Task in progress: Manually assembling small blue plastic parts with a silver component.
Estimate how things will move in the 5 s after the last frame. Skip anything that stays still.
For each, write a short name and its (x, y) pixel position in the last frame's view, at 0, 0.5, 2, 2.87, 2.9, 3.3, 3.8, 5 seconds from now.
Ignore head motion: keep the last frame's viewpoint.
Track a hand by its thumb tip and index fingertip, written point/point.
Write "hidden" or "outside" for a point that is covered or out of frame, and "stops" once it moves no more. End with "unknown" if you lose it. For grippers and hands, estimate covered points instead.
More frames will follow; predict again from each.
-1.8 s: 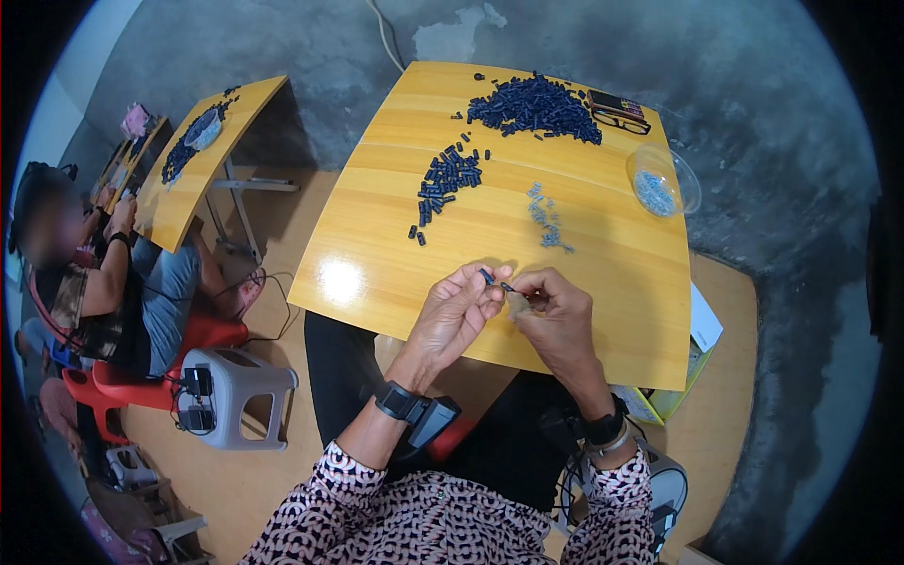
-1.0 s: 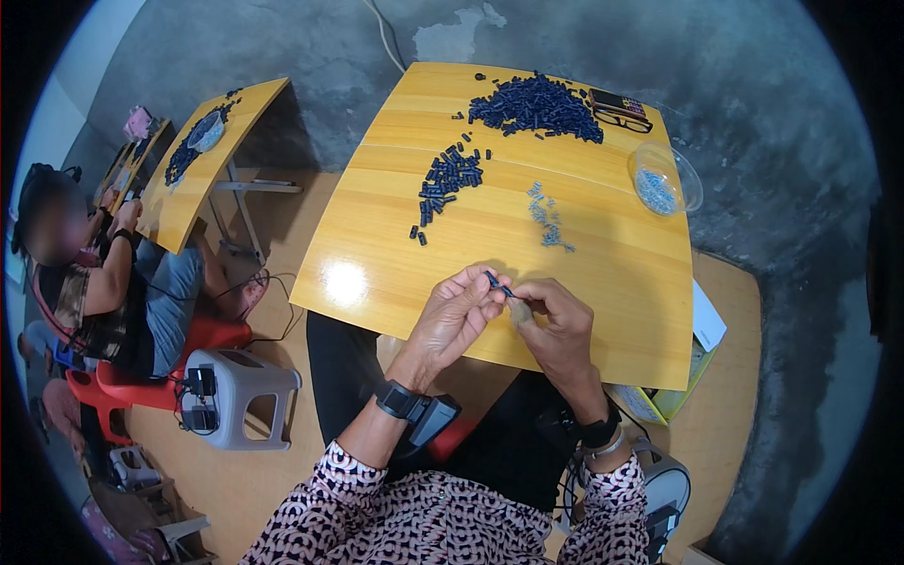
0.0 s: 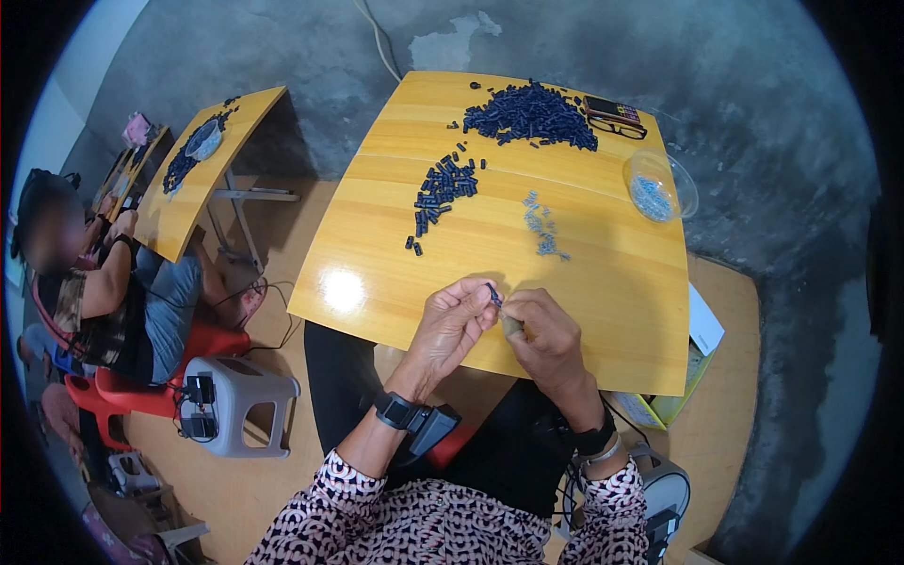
blue plastic housing: (493, 294) (494, 295) (497, 306) (497, 313) (497, 312) (495, 310) (501, 302) (504, 301)
left hand: (483, 290)/(494, 286) (482, 291)/(493, 286) (489, 300)/(499, 297) (490, 304)/(493, 302) (490, 304)/(493, 300) (488, 305)/(493, 285) (495, 321)/(506, 278) (502, 325)/(509, 283)
right hand: (512, 319)/(513, 310) (508, 318)/(512, 310) (513, 320)/(502, 285) (495, 329)/(489, 290) (493, 331)/(489, 290) (490, 327)/(487, 292) (499, 318)/(496, 287) (499, 314)/(502, 285)

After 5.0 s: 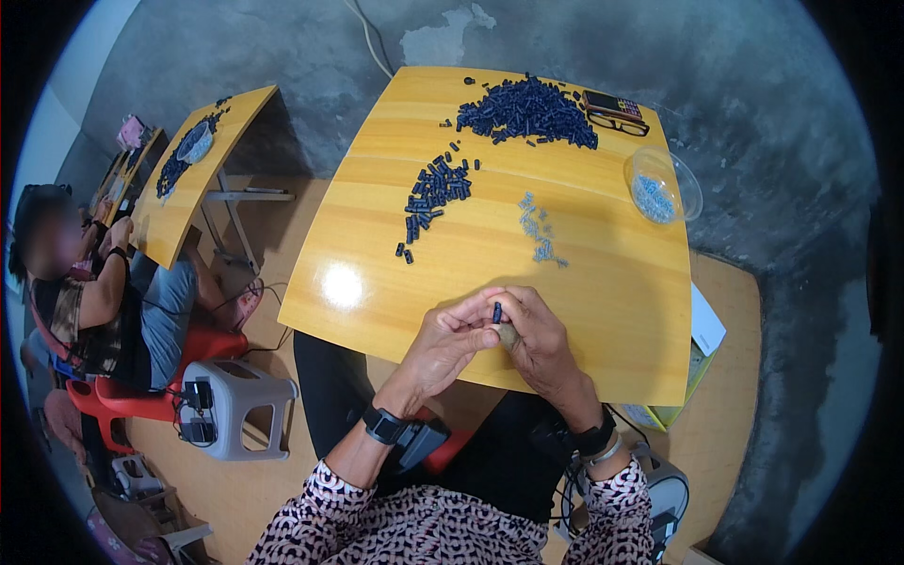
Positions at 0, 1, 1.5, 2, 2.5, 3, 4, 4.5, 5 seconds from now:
blue plastic housing: (497, 312) (506, 315) (721, 334) hidden hidden hidden hidden hidden hidden
blue plastic housing: hidden hidden hidden hidden hidden hidden (488, 273) (482, 290) (477, 290)
left hand: (496, 337)/(503, 291) (451, 279)/(499, 276) (454, 291)/(491, 281) (463, 296)/(495, 283) (464, 296)/(495, 284) (472, 300)/(504, 291) (480, 284)/(486, 264) (474, 291)/(484, 278) (471, 290)/(480, 281)
right hand: (492, 325)/(495, 296) (507, 327)/(504, 303) (717, 346)/(723, 329) (716, 359)/(718, 352) (596, 219)/(594, 208) (488, 169)/(488, 164) (498, 274)/(495, 260) (492, 297)/(492, 279) (572, 234)/(572, 229)

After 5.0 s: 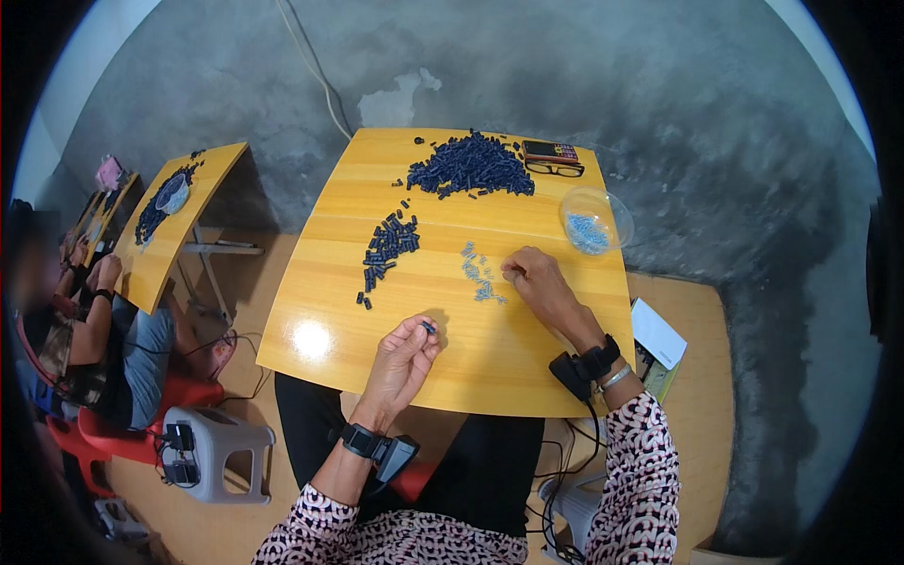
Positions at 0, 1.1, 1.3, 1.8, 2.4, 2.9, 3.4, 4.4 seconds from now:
small silver spring: hidden hidden hidden (479, 325) (444, 322) (443, 330) (447, 333) hidden
left hand: (423, 329)/(430, 321) (415, 328)/(423, 321) (409, 328)/(418, 321) (410, 326)/(417, 321) (422, 330)/(435, 318) (421, 330)/(436, 325) (423, 333)/(437, 325) (436, 335)/(449, 324)
right hand: (512, 273)/(511, 268) (506, 278)/(502, 274) (515, 279)/(511, 273) (483, 320)/(484, 318) (449, 321)/(448, 315) (450, 335)/(448, 330) (452, 334)/(449, 331) (461, 342)/(460, 335)

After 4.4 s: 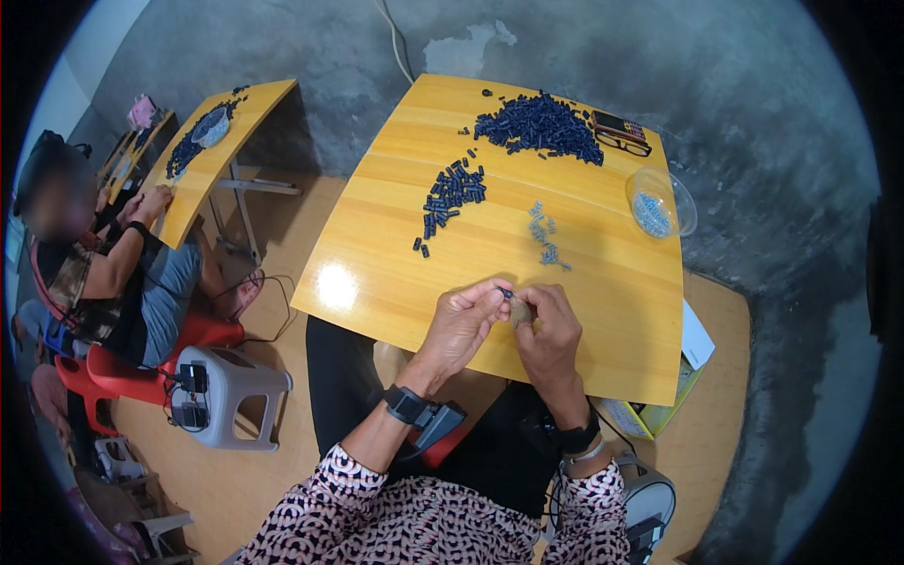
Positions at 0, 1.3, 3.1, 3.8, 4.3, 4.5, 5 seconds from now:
small blue plastic insert: hidden hidden hidden hidden (529, 254) (517, 295) (517, 295)
left hand: (497, 294)/(510, 285) (492, 292)/(509, 285) (480, 290)/(491, 289) (482, 290)/(498, 289) (484, 287)/(500, 278) stops
right hand: (523, 305)/(525, 297) (516, 300)/(513, 294) (563, 161)/(563, 166) (543, 163)/(545, 163) (537, 255)/(531, 248) (526, 296)/(523, 289) (526, 297)/(525, 290)

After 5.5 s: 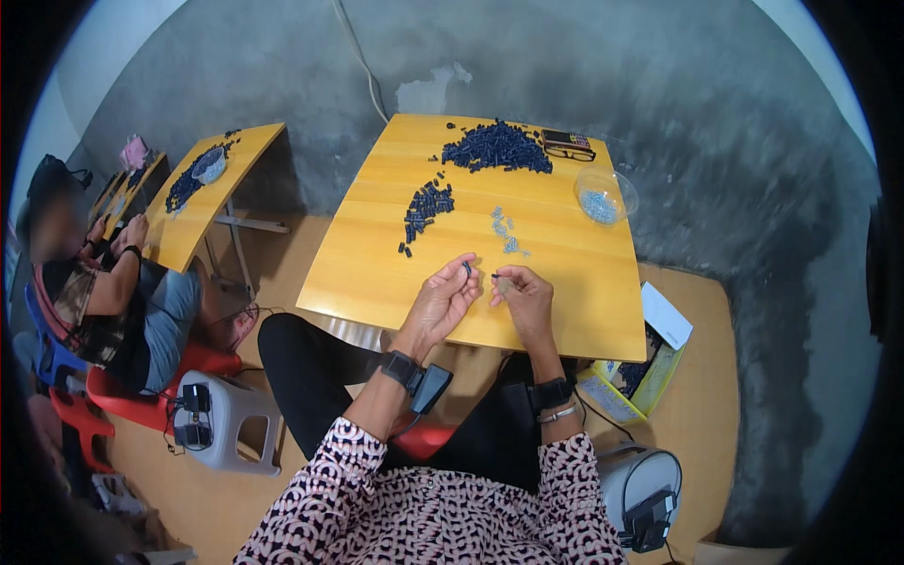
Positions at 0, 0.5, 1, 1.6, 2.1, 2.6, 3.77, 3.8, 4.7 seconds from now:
small blue plastic insert: (494, 275) (494, 274) (496, 273) (497, 278) (498, 283) (497, 283) (496, 296) (496, 295) (479, 285)
left hand: (463, 269)/(474, 256) (464, 269)/(473, 262) (462, 265)/(470, 259) (462, 265)/(470, 259) (464, 266)/(473, 259) (463, 267)/(471, 261) (462, 280)/(470, 275) stops
right hand: (498, 277)/(497, 273) (498, 276)/(497, 271) (501, 278)/(500, 271) (501, 283)/(499, 277) (502, 288)/(498, 283) (501, 287)/(497, 282) (500, 300)/(499, 293) (499, 300)/(498, 293) (490, 292)/(486, 285)

